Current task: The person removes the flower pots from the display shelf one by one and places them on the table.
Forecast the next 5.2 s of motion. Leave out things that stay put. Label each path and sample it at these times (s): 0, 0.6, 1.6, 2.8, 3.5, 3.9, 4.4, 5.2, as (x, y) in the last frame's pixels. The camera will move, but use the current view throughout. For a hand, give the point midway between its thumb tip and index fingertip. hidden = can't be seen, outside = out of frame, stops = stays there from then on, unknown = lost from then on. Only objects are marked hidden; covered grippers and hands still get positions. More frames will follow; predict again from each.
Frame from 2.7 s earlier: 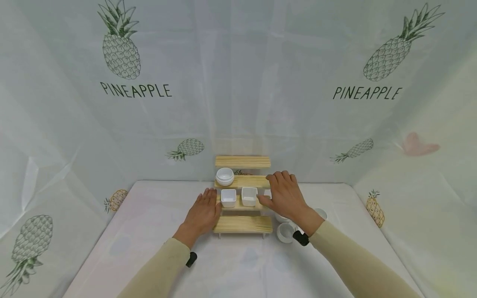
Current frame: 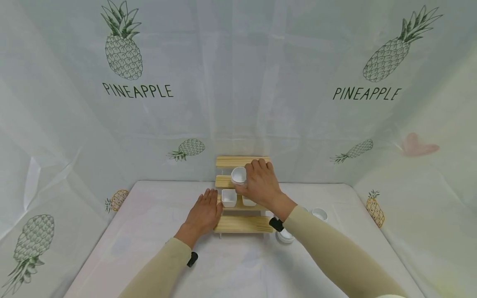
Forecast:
round white flower pot: (239, 176) (253, 178) (288, 196) (324, 222) (326, 229) stops
right hand: (243, 181) (257, 183) (293, 199) (329, 227) (332, 233) stops

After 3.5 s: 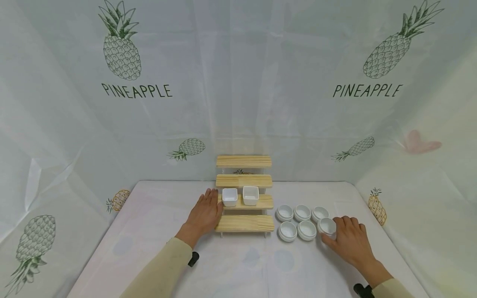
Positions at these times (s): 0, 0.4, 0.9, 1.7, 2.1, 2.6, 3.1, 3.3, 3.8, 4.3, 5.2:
right hand: (333, 232) (333, 235) (332, 236) (332, 236) (332, 235) (332, 233) (321, 219) (310, 212) (277, 200) (257, 196) (255, 196)

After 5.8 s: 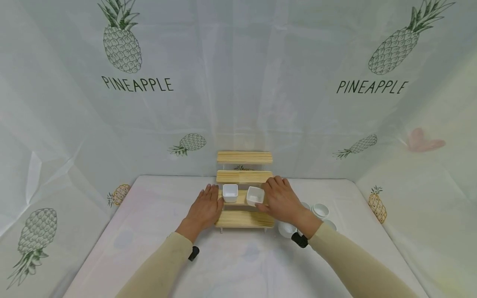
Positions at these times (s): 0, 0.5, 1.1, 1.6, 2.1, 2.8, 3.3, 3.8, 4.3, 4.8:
square off-white flower pot: (256, 196) (261, 203) (275, 221) (285, 240) (288, 246) stops
right hand: (261, 198) (268, 205) (281, 224) (292, 243) (295, 250) (296, 249) (294, 249) (281, 229) (259, 203) (249, 192)

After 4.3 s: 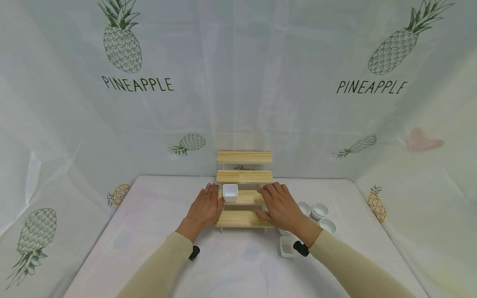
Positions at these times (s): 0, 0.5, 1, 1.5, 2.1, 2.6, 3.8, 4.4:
square white flower pot: (230, 193) (230, 193) (230, 193) (231, 192) (231, 194) (234, 194) (281, 207) (308, 231)
right hand: (259, 203) (250, 192) (241, 191) (235, 192) (235, 195) (239, 195) (287, 210) (315, 234)

